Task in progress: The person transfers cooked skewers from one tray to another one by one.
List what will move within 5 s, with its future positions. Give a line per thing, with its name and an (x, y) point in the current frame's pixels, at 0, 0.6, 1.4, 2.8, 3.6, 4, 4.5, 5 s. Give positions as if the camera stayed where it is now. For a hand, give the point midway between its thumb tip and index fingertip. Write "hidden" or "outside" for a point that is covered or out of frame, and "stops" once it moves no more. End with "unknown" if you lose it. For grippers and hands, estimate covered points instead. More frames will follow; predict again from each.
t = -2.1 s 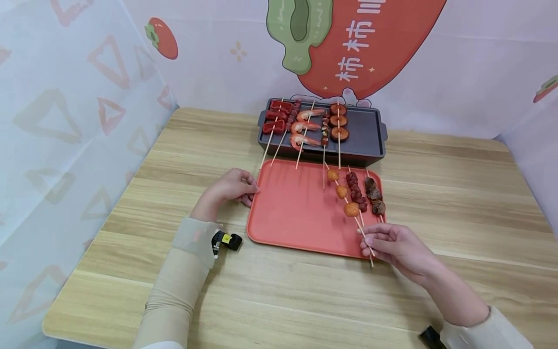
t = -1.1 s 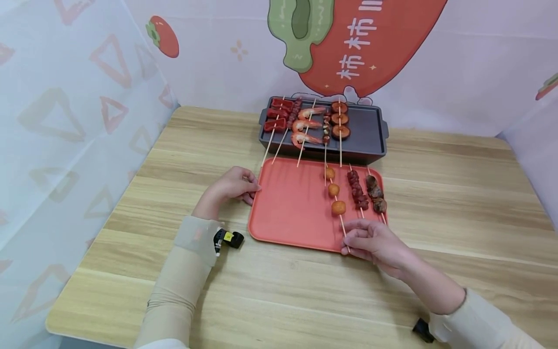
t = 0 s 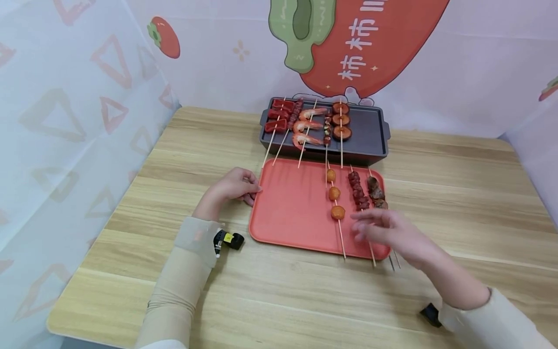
mushroom skewer: (341, 122) (341, 122) (341, 122) (342, 124) (348, 122) (351, 127) (357, 137) (360, 155)
right hand: (353, 222) (364, 147) (339, 144) (339, 149) (346, 155) (351, 162) (360, 173) (364, 193)

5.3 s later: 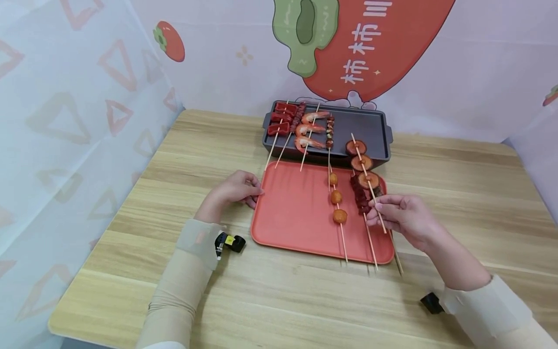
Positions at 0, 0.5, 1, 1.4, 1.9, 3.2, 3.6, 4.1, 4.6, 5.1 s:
mushroom skewer: (362, 165) (360, 173) (350, 185) (345, 189) (335, 189) (317, 193) stops
right hand: (368, 205) (369, 217) (363, 228) (358, 232) (348, 230) (318, 231) (317, 227) (317, 230) (321, 240) (338, 206)

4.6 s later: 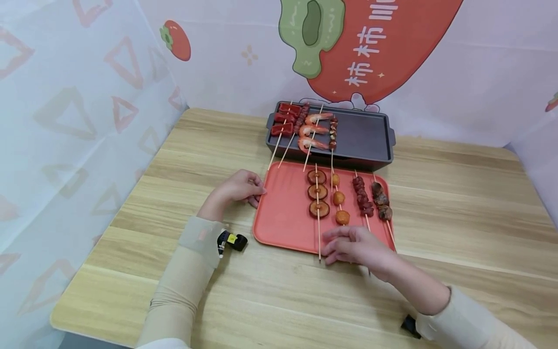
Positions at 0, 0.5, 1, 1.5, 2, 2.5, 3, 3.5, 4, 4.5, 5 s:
thin meat and vegetable skewer: (333, 138) (333, 138) (333, 138) (333, 138) (333, 138) (335, 139) (344, 138) (350, 139) (353, 141) (351, 145) (342, 152)
right hand: (323, 240) (340, 207) (353, 156) (333, 157) (329, 156) (330, 159) (336, 160) (341, 162) (346, 165) (344, 172) (338, 181)

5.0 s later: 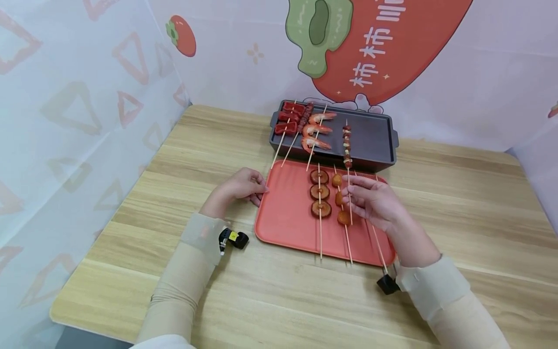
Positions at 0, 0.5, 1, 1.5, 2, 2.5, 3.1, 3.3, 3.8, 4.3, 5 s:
thin meat and vegetable skewer: (347, 152) (337, 164) (332, 172) (325, 181) (322, 185) (318, 188) (310, 189) (308, 190) (302, 186) stops
right hand: (341, 181) (333, 193) (330, 204) (326, 213) (323, 220) (320, 220) (310, 217) (307, 216) (297, 210) (294, 213) (295, 215)

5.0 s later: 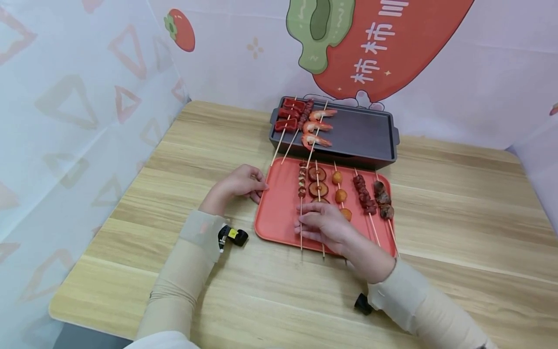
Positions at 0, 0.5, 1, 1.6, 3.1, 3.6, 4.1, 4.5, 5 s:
shrimp skewer: (316, 127) (316, 127) (316, 127) (316, 127) (319, 129) (323, 133) (326, 135) (329, 138) (335, 151)
right hand: (295, 213) (300, 220) (311, 205) (314, 168) (312, 154) (319, 159) (322, 164) (327, 169) (336, 186)

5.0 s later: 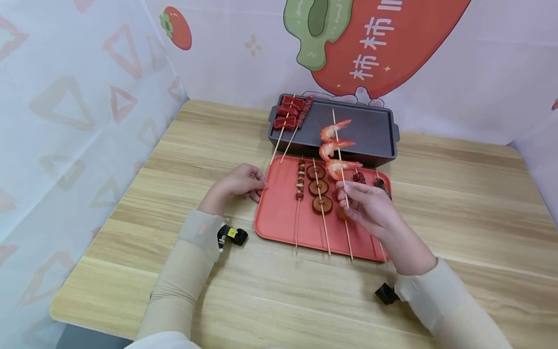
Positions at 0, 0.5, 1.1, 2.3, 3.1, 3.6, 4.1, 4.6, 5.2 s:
shrimp skewer: (334, 148) (325, 173) (300, 194) (283, 189) stops
right hand: (336, 184) (331, 211) (307, 232) (274, 224) (281, 225) (292, 224) (295, 194) (298, 156) (289, 143)

